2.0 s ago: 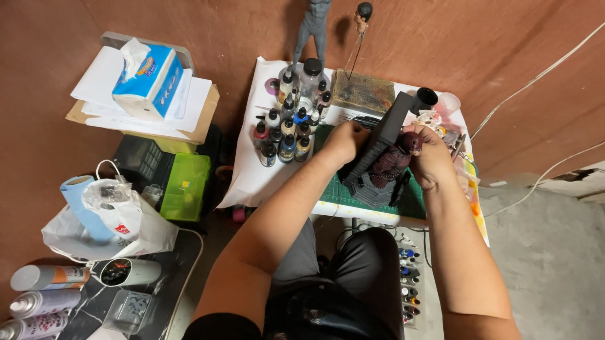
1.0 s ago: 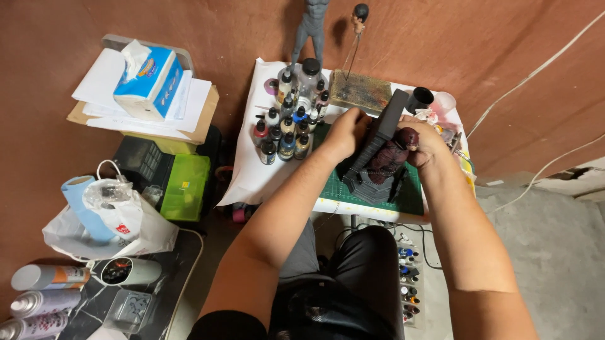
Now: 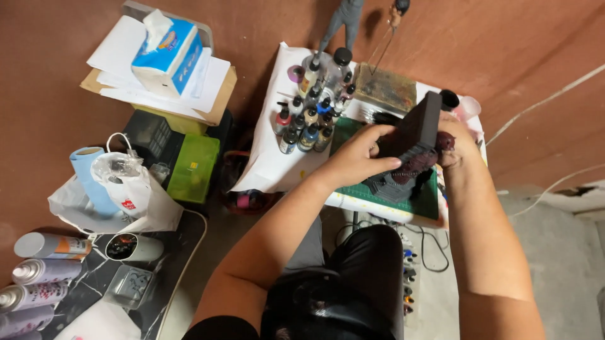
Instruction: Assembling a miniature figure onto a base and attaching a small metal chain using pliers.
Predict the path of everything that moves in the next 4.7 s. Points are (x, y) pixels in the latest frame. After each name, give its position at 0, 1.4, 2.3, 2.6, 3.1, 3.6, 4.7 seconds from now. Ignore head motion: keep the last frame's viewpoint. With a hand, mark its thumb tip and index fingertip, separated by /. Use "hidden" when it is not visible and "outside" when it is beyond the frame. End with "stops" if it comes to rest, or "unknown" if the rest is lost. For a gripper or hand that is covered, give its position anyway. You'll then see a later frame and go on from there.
dark red figure on black wall base: (409, 149) (421, 151) (431, 149) (436, 152) stops
small metal chain: (408, 174) (409, 167) (416, 167) (413, 162) (412, 163) (413, 165) (425, 168)
left hand: (397, 164)/(393, 130) (396, 150)/(390, 134) (403, 141)/(397, 128) (393, 154)/(395, 153) (397, 154)/(394, 152) (401, 156)/(397, 155) (417, 165)/(420, 165)
right hand: (425, 125)/(424, 125) (436, 124)/(436, 116) (442, 125)/(444, 112) (449, 132)/(451, 120) (436, 147)/(445, 127) (442, 147)/(452, 129) (444, 157)/(456, 141)

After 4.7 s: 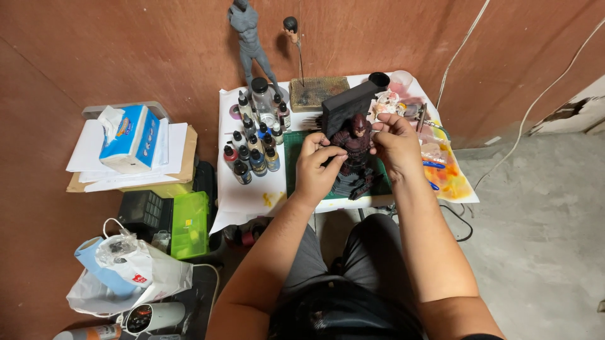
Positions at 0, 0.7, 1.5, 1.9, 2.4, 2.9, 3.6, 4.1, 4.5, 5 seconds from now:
dark red figure on black wall base: (352, 139) (352, 139) (344, 135) (342, 132) (343, 132) (344, 132) (342, 130) (341, 129) (338, 130) (336, 134)
small metal chain: (356, 152) (351, 144) (329, 146) (314, 137) (306, 136) (309, 140) (313, 138) (314, 140) (330, 151) (329, 155)
left hand: (343, 153)/(343, 152) (328, 143)/(327, 142) (322, 146)/(320, 146) (299, 144)/(305, 141) (286, 143)/(290, 145) (290, 148)/(295, 150) (302, 152)/(307, 154) (297, 145)/(303, 149) (312, 158)/(318, 161) (308, 167)/(316, 165)
right hand: (373, 136)/(379, 118) (376, 114)/(388, 97) (341, 149)/(371, 102) (345, 143)/(358, 112) (346, 142)/(359, 111) (351, 145)/(363, 110) (354, 143)/(360, 110) (341, 143)/(364, 91) (354, 145)/(357, 90) (360, 142)/(348, 94)

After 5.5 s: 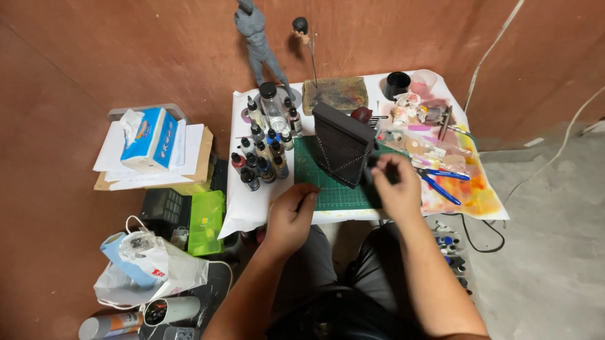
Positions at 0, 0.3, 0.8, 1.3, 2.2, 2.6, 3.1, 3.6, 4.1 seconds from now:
dark red figure on black wall base: (344, 143) (348, 141) (361, 148) (379, 151) (386, 157) (353, 153) (353, 153) (366, 154) (369, 154)
small metal chain: (333, 172) (335, 175) (349, 184) (390, 209) (391, 194) (388, 204) (403, 184) (391, 183) (384, 185)
left hand: (310, 190)/(319, 188) (308, 201)/(316, 197) (336, 227)/(345, 224) (384, 251)/(392, 240) (377, 249)/(382, 249) (371, 248)/(378, 241) (322, 192)/(325, 183) (331, 167)/(332, 162) (326, 163)/(333, 161)
right hand: (374, 170)/(381, 161) (350, 182)/(364, 174) (365, 177)/(375, 182) (389, 177)/(396, 185) (391, 179)/(396, 167) (393, 191)/(368, 193) (411, 188)/(410, 194) (394, 195)/(393, 195) (386, 192)/(382, 194)

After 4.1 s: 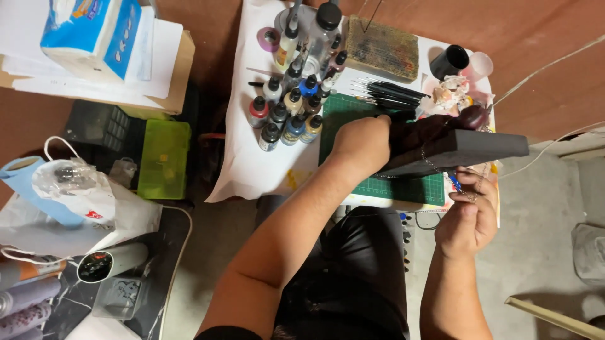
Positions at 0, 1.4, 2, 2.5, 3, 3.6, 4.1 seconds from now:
small metal chain: (463, 193) (442, 188) (440, 183) (438, 183) stops
left hand: (378, 140)/(384, 138) (457, 192)/(456, 188) (453, 192)/(461, 191) (446, 189)/(454, 188) (447, 191)/(455, 189) (451, 194)/(458, 195) (451, 191)/(456, 190)
right hand: (472, 204)/(451, 199) (444, 221)/(428, 220) (448, 201)/(452, 196) (450, 200)/(455, 193) (444, 201)/(444, 197) (444, 199)/(442, 196) (445, 195)/(445, 195)

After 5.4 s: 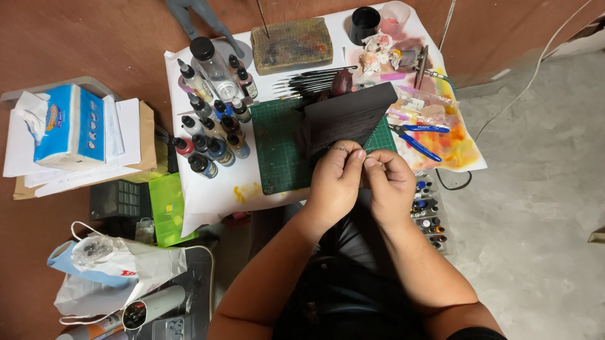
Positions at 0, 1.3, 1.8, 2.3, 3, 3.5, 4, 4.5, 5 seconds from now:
left hand: (358, 151)/(363, 154) (357, 152)/(363, 155) (365, 159)/(369, 157) (357, 157)/(362, 152) (360, 159)/(366, 161) (356, 160)/(362, 161) (358, 161)/(364, 161) (356, 159)/(363, 158) (356, 165)/(363, 158)
right hand: (371, 158)/(369, 156) (368, 158)/(369, 156) (365, 160)/(369, 156) (365, 160)/(367, 156) (367, 166)/(367, 161) (366, 166)/(367, 162) (366, 166)/(364, 165) (366, 165)/(365, 166) (374, 168)/(370, 169)

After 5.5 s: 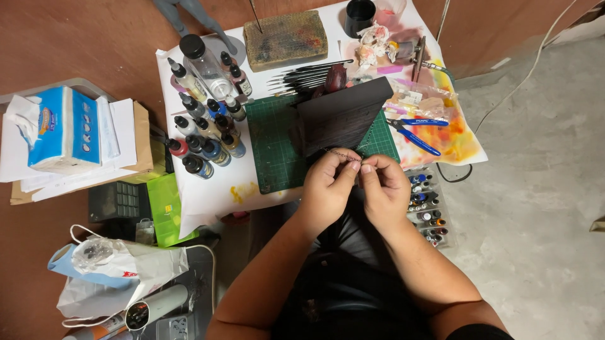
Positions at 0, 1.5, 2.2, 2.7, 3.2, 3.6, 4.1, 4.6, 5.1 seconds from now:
small metal chain: (348, 158) (346, 155) (349, 151) (351, 152) (349, 146) (345, 146) stops
left hand: (357, 163)/(361, 159) (353, 158)/(360, 158) (350, 155)/(355, 155) (355, 153)/(356, 154) (357, 152)/(358, 154) (356, 147)/(353, 153) (356, 147)/(349, 155) (353, 147)/(356, 147) (350, 145)/(355, 147)
right hand: (365, 164)/(363, 163) (363, 163)/(365, 158) (361, 165)/(361, 160) (366, 169)/(365, 166) (365, 140)/(358, 137) (353, 141)/(350, 140) (357, 136)/(355, 136) (364, 136)/(359, 137) (363, 140)/(358, 139)

